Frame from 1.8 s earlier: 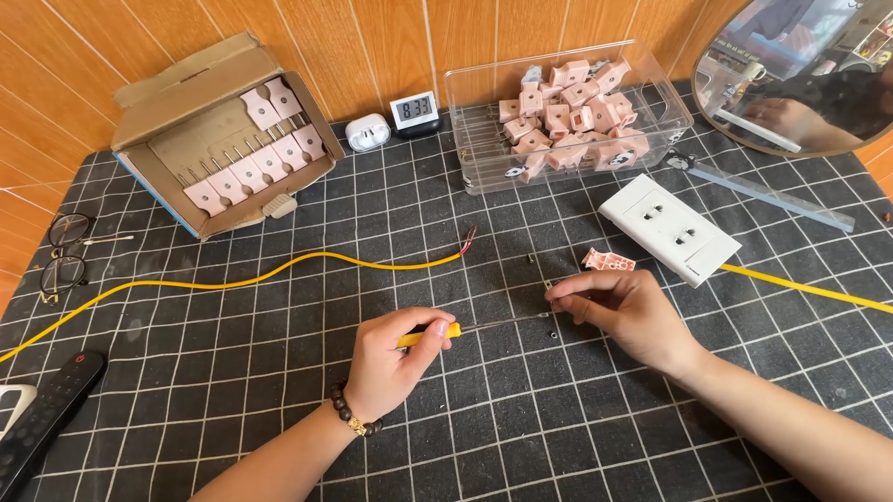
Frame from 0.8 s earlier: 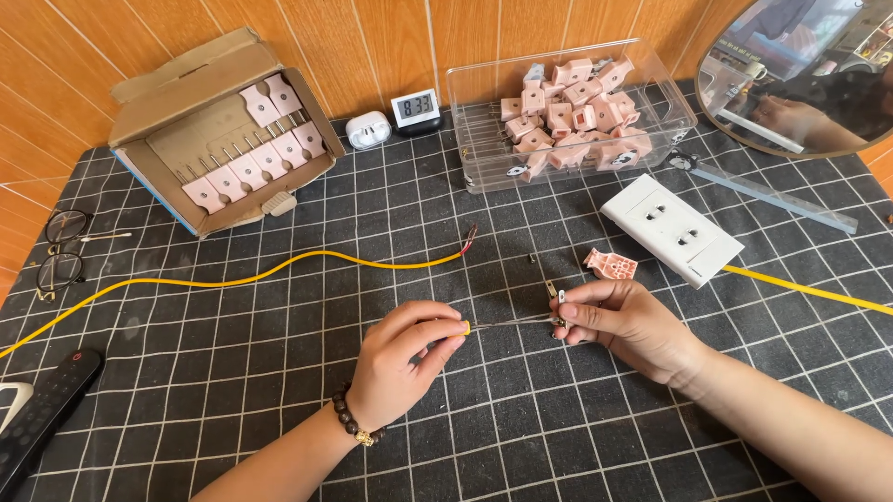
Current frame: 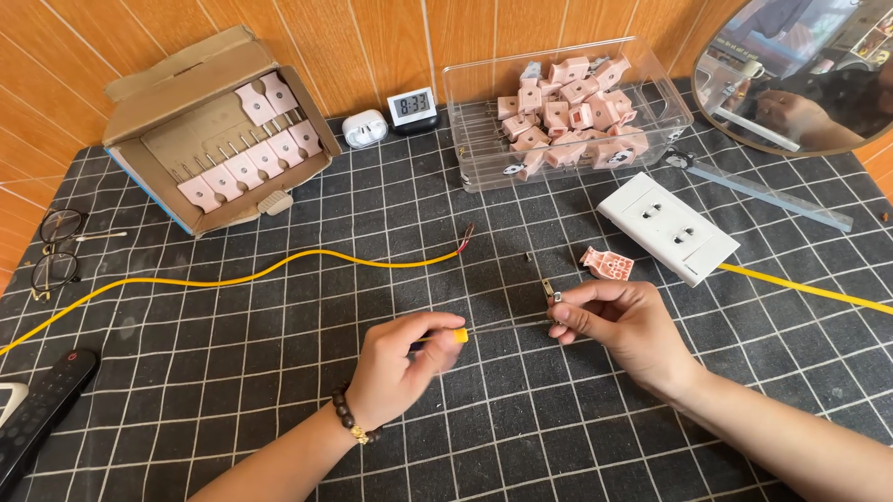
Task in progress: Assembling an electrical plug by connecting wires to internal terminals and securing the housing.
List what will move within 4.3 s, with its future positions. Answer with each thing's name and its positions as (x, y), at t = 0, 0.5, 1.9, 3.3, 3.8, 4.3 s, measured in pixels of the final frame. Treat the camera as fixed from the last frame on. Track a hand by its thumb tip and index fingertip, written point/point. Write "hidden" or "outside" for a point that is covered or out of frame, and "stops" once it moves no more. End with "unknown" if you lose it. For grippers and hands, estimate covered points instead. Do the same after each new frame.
yellow-handled screwdriver: (459, 336) (461, 327) (455, 331) (480, 370) stops
yellow cable with stripped end: (244, 280) (244, 280) (244, 280) (244, 280) (250, 300) (257, 324)
left hand: (449, 340)/(460, 323) (455, 337)/(464, 314) (453, 332)/(458, 325) (443, 309)/(434, 282) (423, 317)/(438, 315) (428, 319)/(441, 301)
right hand: (559, 317)/(554, 310) (561, 304)/(554, 300) (556, 313)/(550, 305) (547, 302)/(543, 294) (546, 304)/(540, 296) (554, 305)/(545, 299)

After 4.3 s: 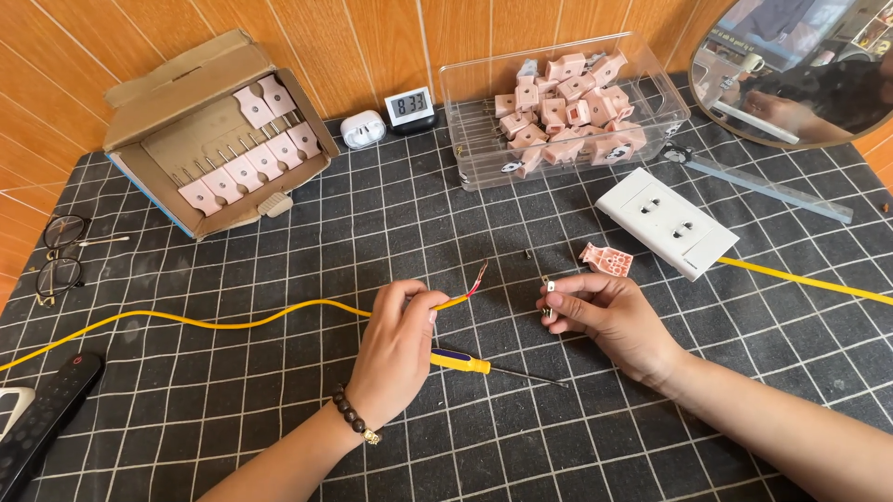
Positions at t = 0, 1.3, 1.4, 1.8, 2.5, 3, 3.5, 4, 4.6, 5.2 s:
yellow-handled screwdriver: (480, 367) (480, 367) (480, 367) (480, 367) (482, 368) (491, 382) (455, 335) (447, 330) (452, 328) (454, 331)
yellow cable with stripped end: (258, 323) (270, 331) (270, 331) (270, 333) (278, 342) stops
metal plug prong: (548, 298) (535, 327) (535, 327) (533, 329) (543, 299) (549, 290) (543, 297) stops
left hand: (428, 317)/(441, 298) (460, 351)/(486, 336) (458, 351)/(486, 336) (464, 353)/(488, 339) (489, 375)/(478, 360) (493, 392)/(486, 367) (447, 336)/(447, 328) (437, 326)/(437, 327) (447, 340)/(451, 317) (451, 340)/(452, 322)
right hand: (554, 301)/(545, 295) (540, 329)/(528, 322) (540, 330)/(528, 323) (541, 332)/(528, 328) (551, 297)/(536, 299) (557, 291)/(545, 283) (550, 295)/(540, 295) (544, 301)/(537, 304) stops

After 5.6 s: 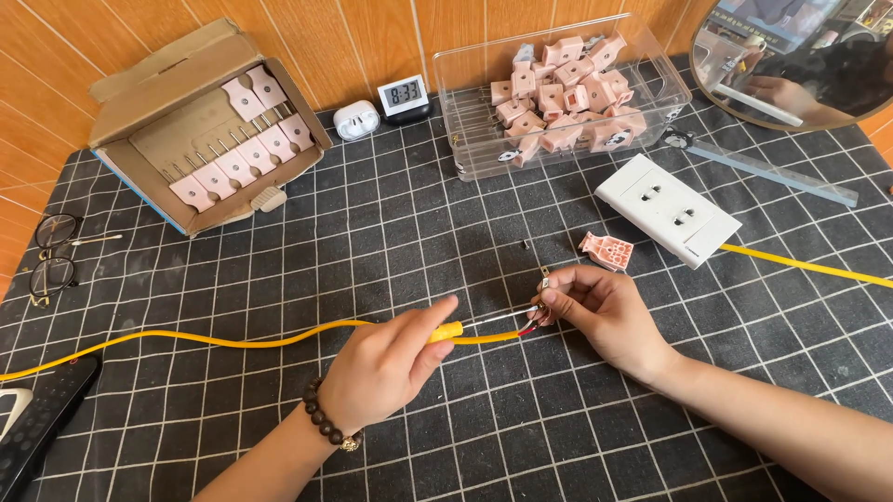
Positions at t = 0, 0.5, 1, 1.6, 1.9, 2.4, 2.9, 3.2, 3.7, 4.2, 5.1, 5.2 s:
yellow-handled screwdriver: (452, 329) (464, 328) (462, 336) (456, 367) (456, 362) (458, 367) (457, 365) (449, 353) (440, 347) (443, 348) stops
metal plug prong: (541, 296) (540, 296) (542, 297) (536, 305) (524, 294) (519, 286) (517, 285) (511, 278) (499, 265) (501, 267) stops
metal plug prong: (544, 271) (544, 271) (544, 271) (544, 271) (544, 271) (544, 271) (544, 271) (544, 271) (548, 280) (545, 273) (539, 296) (539, 300)
left hand: (447, 348)/(449, 303) (462, 344)/(464, 330) (464, 346)/(471, 344) (471, 352)/(475, 343) (466, 349)/(469, 346) (468, 350)/(467, 346) (469, 351)/(468, 346) (464, 338)/(463, 335) (453, 334)/(459, 325) (456, 337)/(460, 328) (460, 340)/(463, 333) (460, 342)/(465, 335)
right hand: (547, 296)/(540, 292) (544, 297)/(537, 294) (543, 296)/(537, 297) (542, 304)/(529, 299) (539, 309)/(529, 302) (529, 319)/(524, 319) (531, 326)/(521, 317) (531, 330)/(524, 320) (561, 289)/(553, 277) (547, 296)/(544, 283) (554, 298)/(546, 290) (554, 296)/(547, 291)

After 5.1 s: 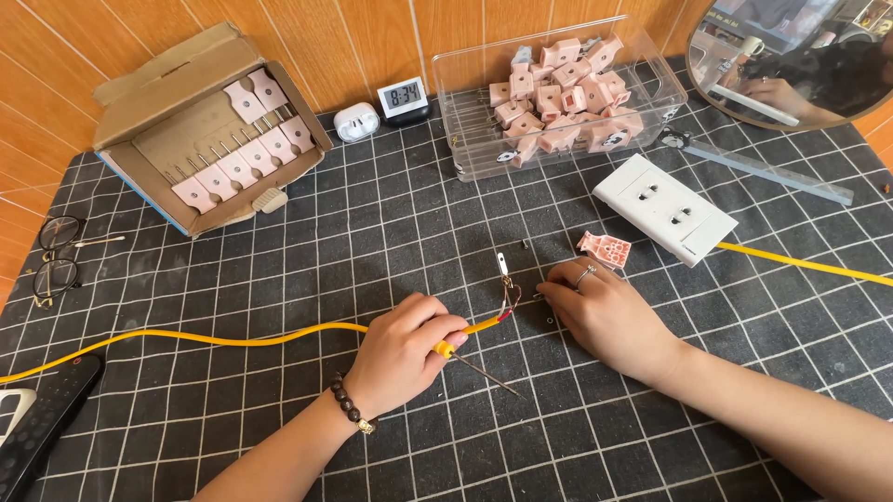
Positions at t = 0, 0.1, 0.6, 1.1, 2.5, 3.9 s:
yellow-handled screwdriver: (445, 350) (445, 352) (449, 362) (451, 362) (446, 315) (444, 322)
metal plug prong: (504, 269) (506, 271) (517, 285) stops
left hand: (461, 338)/(463, 331) (461, 340)/(465, 333) (468, 348)/(469, 344) (466, 349)/(469, 345) (448, 326)/(451, 297) (428, 313)/(440, 307)
right hand: (553, 296)/(545, 288) (553, 295)/(546, 290) (544, 306)/(538, 296) (543, 311)/(533, 302) (539, 299)/(525, 289) (537, 302)/(527, 292)

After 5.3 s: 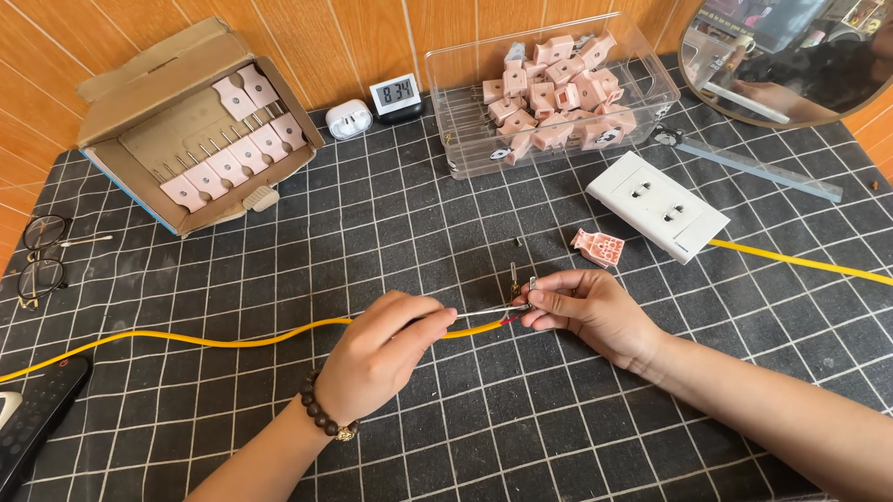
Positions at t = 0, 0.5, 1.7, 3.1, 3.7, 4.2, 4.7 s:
yellow-handled screwdriver: (453, 315) (456, 317) hidden (408, 296) stops
yellow cable with stripped end: (265, 342) (262, 343) (266, 343) (256, 350) (259, 359) (262, 368) (262, 372)
metal plug prong: (515, 279) (514, 279) (510, 285) (478, 264) (493, 275) (512, 280) (515, 293)
metal plug prong: (530, 294) (528, 293) (524, 299) (487, 273) (503, 286) (522, 288) (527, 294)
pink plug housing half: (600, 248) (600, 248) (600, 248) (567, 284) (539, 294) (529, 301) (522, 311)
left hand: (442, 326)/(452, 314) (454, 338)/(453, 310) (454, 336)/(459, 321) (454, 344)/(459, 338) (466, 353)/(479, 335) (471, 351)/(492, 330) (464, 345)/(489, 328)
right hand: (534, 299)/(524, 294) (534, 299)/(522, 293) (528, 305)/(509, 300) (564, 292)/(553, 273) (534, 297)/(514, 304) (526, 314)/(508, 312) (517, 327)/(505, 326)

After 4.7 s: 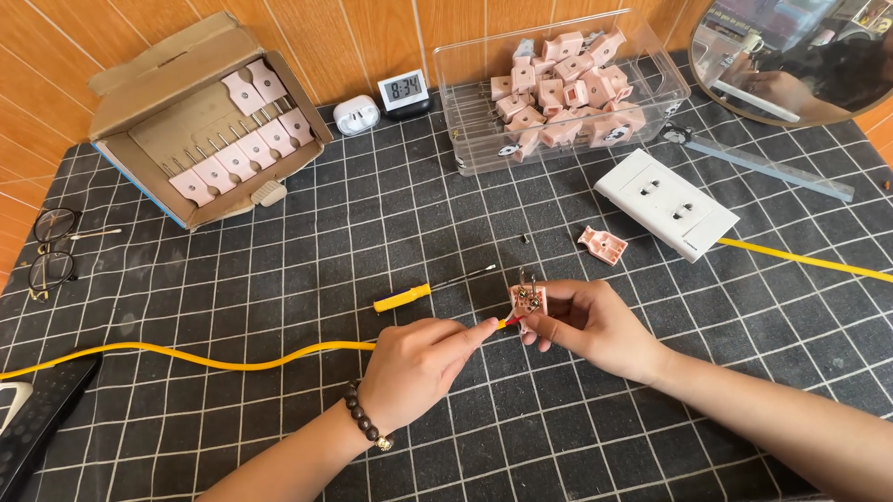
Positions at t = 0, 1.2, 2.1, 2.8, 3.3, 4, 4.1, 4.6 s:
yellow cable with stripped end: (272, 364) (281, 365) (281, 359) (279, 358) (285, 335) (293, 352) (291, 355) (285, 365)
metal plug prong: (522, 289) (513, 293) (518, 298) (512, 293) (529, 251) (523, 270) (517, 276) (511, 293)
metal plug prong: (534, 290) (539, 295) (532, 293) (530, 289) (558, 269) (548, 271) (546, 272) (529, 285)
pink plug housing half: (529, 307) (528, 308) (526, 312) (523, 314) (539, 279) (538, 287) (535, 293) (523, 310)
left hand: (471, 340)/(496, 323) (497, 365)/(510, 344) (519, 295)/(524, 277) (517, 281)/(525, 274) (511, 304)/(525, 282) (533, 325)/(524, 328) (520, 300)/(508, 317) (508, 278)/(513, 279)
right hand: (525, 322)/(512, 321) (525, 309)/(507, 316) (520, 304)/(506, 316) (520, 299)/(499, 307) (548, 268)/(522, 276) (540, 280)/(533, 307) (531, 284)/(513, 286) (515, 298)/(496, 304)

